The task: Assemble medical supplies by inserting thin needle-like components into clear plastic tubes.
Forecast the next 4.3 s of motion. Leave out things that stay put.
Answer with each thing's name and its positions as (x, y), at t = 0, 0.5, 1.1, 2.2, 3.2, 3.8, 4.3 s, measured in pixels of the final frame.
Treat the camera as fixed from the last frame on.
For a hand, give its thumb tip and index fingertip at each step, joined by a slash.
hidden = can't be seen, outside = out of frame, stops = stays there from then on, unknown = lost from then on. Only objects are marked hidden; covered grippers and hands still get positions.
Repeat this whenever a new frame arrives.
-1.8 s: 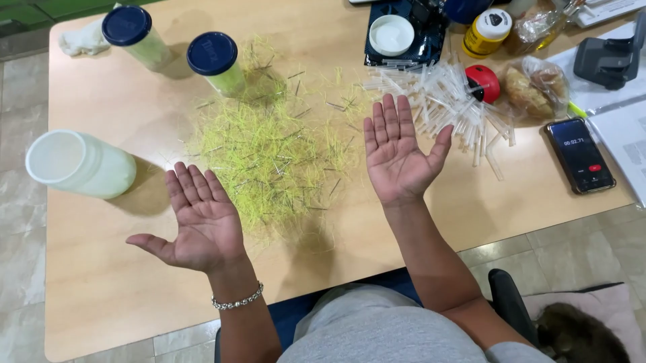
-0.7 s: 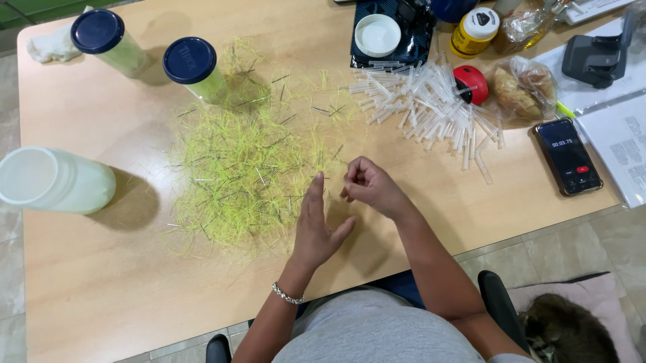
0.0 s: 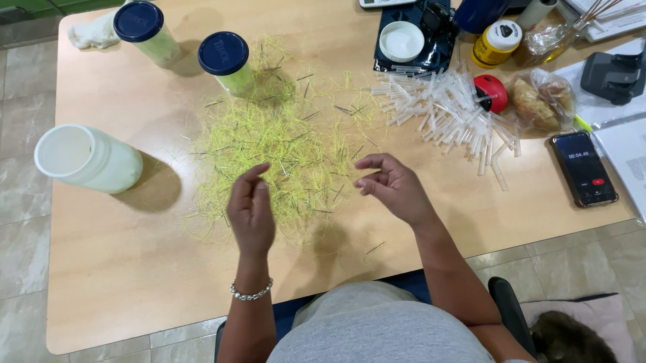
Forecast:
needle with yellow-green thread: (283, 170) (344, 193) hidden hidden (352, 224) (307, 220) (304, 234)
left hand: (259, 187)/(268, 167) (338, 208)/(340, 196) (261, 198)/(253, 192) (253, 216)/(252, 211) (346, 232)/(351, 229) (304, 223)/(306, 221) (296, 232)/(305, 236)
right hand: (360, 185)/(360, 163) (375, 192)/(382, 179) (381, 197)/(375, 180) (349, 248)/(349, 218) (352, 226)/(346, 187) (463, 161)/(463, 145) (455, 166)/(452, 143)

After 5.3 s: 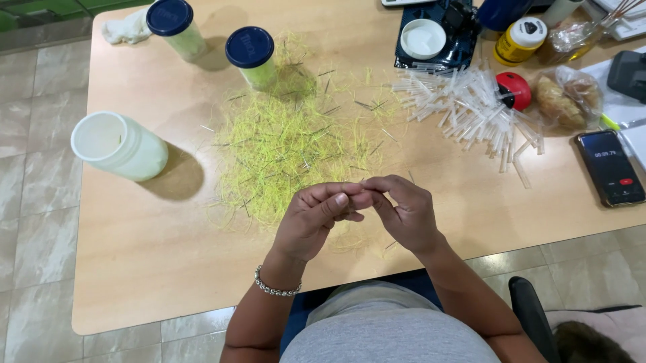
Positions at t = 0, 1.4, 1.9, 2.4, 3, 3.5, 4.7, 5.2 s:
needle with yellow-green thread: (349, 200) (282, 182) (334, 211) (336, 216) (337, 200) (294, 183) (339, 194) (353, 165)
left hand: (346, 197)/(360, 187) (279, 192)/(283, 180) (336, 217)/(339, 202) (340, 226)/(348, 212) (335, 206)/(347, 192) (298, 190)/(300, 177) (346, 210)/(346, 185) (349, 172)/(370, 162)

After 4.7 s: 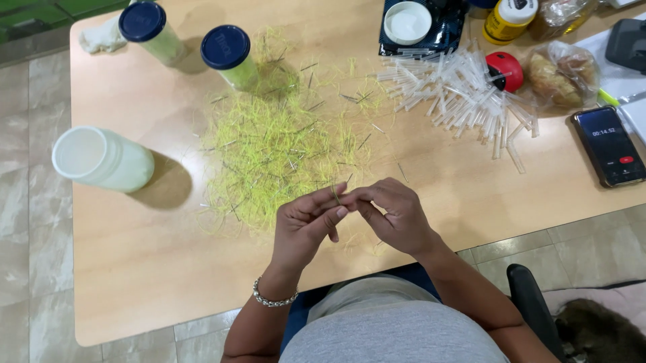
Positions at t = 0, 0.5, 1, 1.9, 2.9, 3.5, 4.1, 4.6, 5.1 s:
needle with yellow-green thread: (336, 197) (349, 167) (329, 162) (371, 188) (364, 176) (332, 162) (364, 189) (366, 193) (359, 184)
left hand: (345, 212)/(343, 186) (345, 174)/(366, 164) (334, 173)/(338, 163) (369, 197)/(380, 188) (363, 185)/(374, 169) (335, 172)/(338, 151) (361, 198)/(373, 187) (367, 209)/(377, 186) (361, 200)/(366, 174)
right hand: (353, 200)/(347, 201) (392, 206)/(383, 214) (543, 184)/(539, 193) (386, 179)/(370, 173) (383, 200)/(373, 207) (426, 184)/(424, 173) (376, 175)/(367, 174) (377, 188)/(371, 179) (372, 186)/(364, 181)

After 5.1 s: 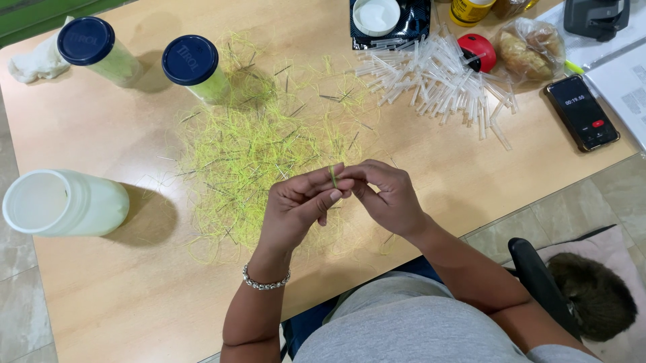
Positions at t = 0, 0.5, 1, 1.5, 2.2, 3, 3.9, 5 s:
needle with yellow-green thread: (334, 178) (348, 176) (348, 171) (348, 200) (358, 194) (355, 200) (352, 188) (392, 152)
left hand: (338, 195)/(339, 167) (345, 189)/(364, 175) (347, 182)/(357, 167) (357, 211)/(343, 182) (356, 209)/(343, 174) (354, 203)/(350, 192) (356, 198)/(351, 186) (358, 124)/(354, 124)
right hand: (347, 179)/(338, 175) (353, 178)/(349, 185) (361, 191)/(360, 199) (366, 203)/(355, 166) (364, 193)/(363, 193) (361, 198)/(360, 198) (362, 195)/(357, 191) (395, 151)/(394, 150)

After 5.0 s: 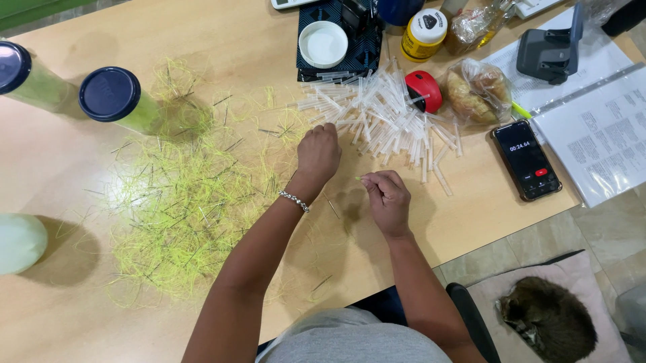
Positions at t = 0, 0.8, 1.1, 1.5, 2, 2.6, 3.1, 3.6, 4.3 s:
needle with yellow-green thread: (360, 178) (313, 231) (304, 244) (307, 243) (311, 242) (314, 231) (316, 225) (311, 222) (308, 240)
clear plastic tube: hidden (289, 228) (296, 236) (297, 226) (280, 213) (293, 215) (297, 216) (296, 214) (297, 241)
left hand: (332, 144)/(328, 143) (301, 237)/(300, 223) (305, 245)/(307, 242) (307, 241)/(309, 239) (290, 218)/(301, 209) (304, 222)/(311, 211) (310, 224)/(312, 212) (315, 221)/(309, 211) (312, 242)/(315, 234)
right hand: (364, 178)/(363, 177) (315, 231)/(317, 231) (310, 241)/(313, 243) (313, 241)/(316, 243) (327, 242)/(323, 244) (328, 228)/(323, 228) (327, 229)/(322, 229) (321, 226)/(316, 227) (315, 238)/(308, 233)

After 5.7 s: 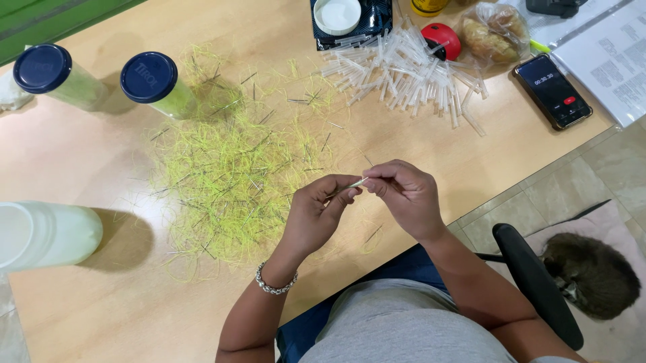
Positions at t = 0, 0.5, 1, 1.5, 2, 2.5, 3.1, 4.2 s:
needle with yellow-green thread: (354, 186) (359, 181) (362, 181) (365, 181) (364, 181) (343, 184) outside hidden
clear plastic tube: (349, 188) (355, 183) (359, 183) (362, 182) (362, 182) (341, 186) outside hidden
left hand: (354, 191)/(360, 181) (355, 189)/(362, 177) (356, 191)/(360, 176) (355, 190)/(361, 181) (356, 190)/(361, 187) (337, 190)/(341, 181) outside (248, 198)/(246, 194)
right hand: (367, 181)/(367, 175) (370, 178)/(374, 175) (371, 180)/(375, 177) (373, 182)/(377, 177) (371, 182)/(374, 179) (357, 195)/(350, 184) (353, 176)/(342, 173) (330, 193)/(318, 193)

